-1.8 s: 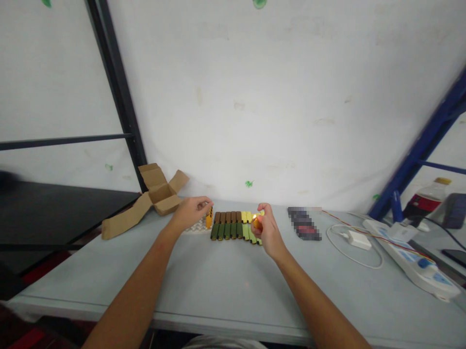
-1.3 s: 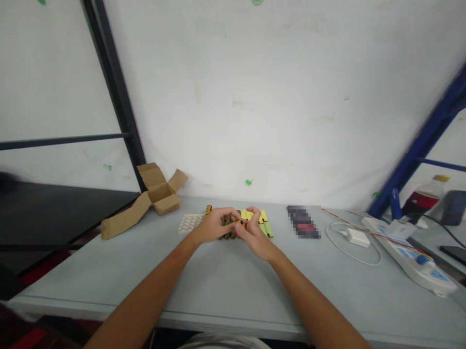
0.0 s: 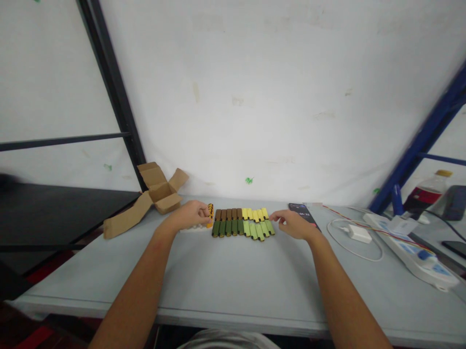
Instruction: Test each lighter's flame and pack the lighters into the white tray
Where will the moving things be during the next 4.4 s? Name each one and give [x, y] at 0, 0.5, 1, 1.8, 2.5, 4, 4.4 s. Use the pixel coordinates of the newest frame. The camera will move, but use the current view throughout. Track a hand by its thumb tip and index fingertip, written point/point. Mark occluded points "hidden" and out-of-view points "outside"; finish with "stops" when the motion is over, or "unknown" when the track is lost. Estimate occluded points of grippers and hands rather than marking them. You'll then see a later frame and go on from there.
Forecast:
light green lighter: [270, 228] [270, 226] [272, 225] [277, 197] [275, 207] hidden [265, 213]
left hand: [212, 221]/[207, 222] [209, 201]/[201, 211] [210, 203]/[206, 208] stops
right hand: [282, 225]/[269, 221] [273, 228]/[275, 229] [276, 230]/[277, 230] [274, 197]/[270, 197] [273, 200]/[276, 204] unknown

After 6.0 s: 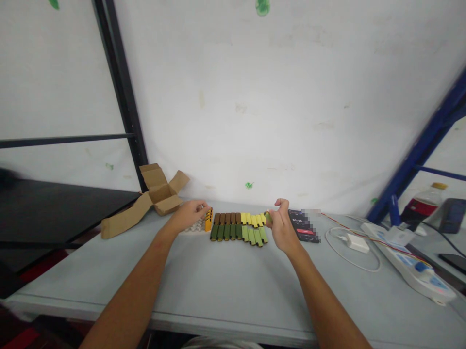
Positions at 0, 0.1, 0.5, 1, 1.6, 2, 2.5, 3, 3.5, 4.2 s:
light green lighter: [269, 219] [268, 219] [262, 219] [244, 223] [203, 204] [202, 213] stops
light green lighter: [264, 235] [264, 235] [264, 235] [264, 235] [264, 235] [264, 235] [264, 235] [263, 235] [267, 233] [274, 217]
left hand: [210, 207]/[208, 213] [210, 207]/[208, 214] [210, 207]/[207, 214] [236, 228]/[238, 219] [204, 201]/[204, 199] [206, 209]/[205, 209] [205, 212]/[205, 212] [203, 217]/[205, 217] [198, 211]/[205, 202] [200, 208]/[205, 202]
right hand: [270, 213]/[269, 210] [270, 213]/[269, 210] [255, 219]/[263, 209] [243, 229]/[247, 219] [254, 216]/[261, 206] [262, 212]/[266, 206] [262, 214]/[263, 211] [275, 239]/[258, 232] [275, 239]/[268, 231] [274, 201]/[272, 209]

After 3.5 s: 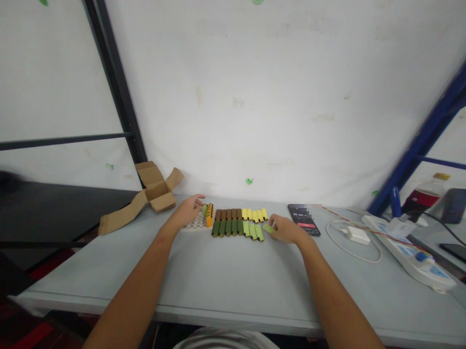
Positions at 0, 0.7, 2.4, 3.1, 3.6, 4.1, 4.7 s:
light green lighter: [268, 228] [274, 212] [268, 214] [269, 213] [269, 213] [269, 212] [248, 221]
left hand: [199, 209]/[206, 199] [201, 206]/[206, 200] [200, 212]/[206, 208] [197, 212]/[204, 205] [198, 210]/[204, 205] [198, 208]/[204, 204] [245, 219]/[246, 211]
right hand: [276, 234]/[269, 226] [274, 197]/[272, 204] [264, 205]/[268, 207] unknown

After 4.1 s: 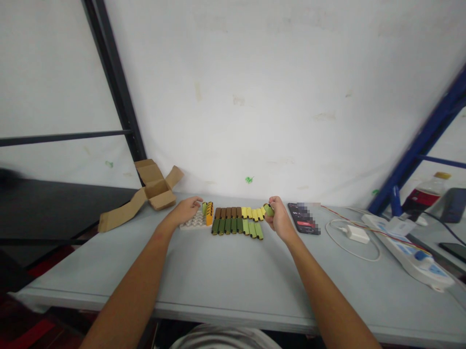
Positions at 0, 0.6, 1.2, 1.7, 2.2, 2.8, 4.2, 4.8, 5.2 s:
light green lighter: [269, 210] [248, 219] [195, 200] [202, 211] stops
light green lighter: [258, 230] [258, 230] [258, 230] [258, 230] [258, 230] [258, 230] [273, 204] [267, 210] [268, 212]
left hand: [198, 206]/[204, 202] [245, 217]/[246, 209] [197, 197]/[196, 195] [206, 208]/[205, 206] [206, 209]/[205, 208] [207, 209]/[207, 207] [201, 201]/[204, 199] stops
right hand: [269, 202]/[270, 205] [254, 205]/[251, 211] [260, 203]/[261, 202] [258, 213]/[259, 214] [258, 218]/[259, 219] [267, 239]/[261, 227] [273, 196]/[274, 197] [267, 202]/[270, 212] [267, 205]/[271, 204]

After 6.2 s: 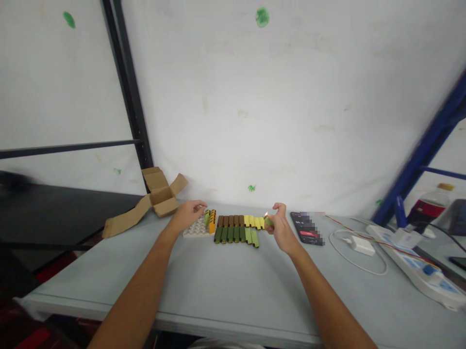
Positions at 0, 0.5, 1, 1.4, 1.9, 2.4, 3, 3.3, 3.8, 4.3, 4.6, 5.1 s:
light green lighter: [269, 222] [264, 220] [243, 228] [206, 210] [207, 219] stops
light green lighter: [255, 238] [255, 238] [255, 238] [255, 238] [255, 238] [255, 238] [258, 234] [260, 234] [263, 212] [265, 210] [268, 218] [266, 220]
left hand: [206, 208]/[208, 209] [206, 207]/[208, 207] [241, 228]/[242, 223] [207, 208]/[207, 207] [207, 219]/[206, 218] [208, 221]/[204, 220] [201, 223]/[202, 221] [202, 220]/[203, 217] stops
right hand: [270, 215]/[272, 213] [262, 222]/[265, 211] [244, 232]/[246, 224] [255, 221]/[263, 210] [256, 227]/[256, 225] [264, 242]/[254, 232] [264, 241]/[260, 234] [265, 238]/[264, 235] [264, 212]/[264, 212] [265, 210]/[265, 208] [267, 210]/[269, 221] [267, 213]/[266, 218]

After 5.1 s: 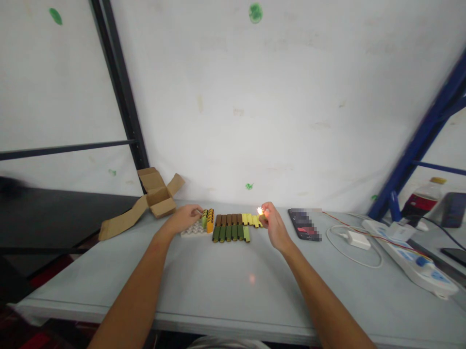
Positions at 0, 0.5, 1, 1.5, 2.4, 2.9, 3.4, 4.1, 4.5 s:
light green lighter: [263, 218] [262, 220] [256, 220] [245, 226] [202, 224] stops
light green lighter: [246, 234] [246, 234] [246, 234] [246, 234] [246, 234] [246, 234] [253, 234] [258, 215] [256, 217]
left hand: [201, 216]/[204, 215] [200, 216]/[204, 215] [200, 203]/[201, 204] [242, 228]/[243, 224] [205, 221]/[201, 221] [207, 224]/[201, 223] [201, 222]/[198, 223] [196, 218]/[200, 217] [200, 218]/[201, 219]
right hand: [264, 211]/[263, 216] [263, 211]/[265, 211] [252, 223]/[258, 214] [243, 231]/[245, 221] [254, 223]/[253, 220] [255, 234]/[248, 229] [253, 241]/[251, 233] [256, 219]/[255, 218] [253, 219]/[252, 219]

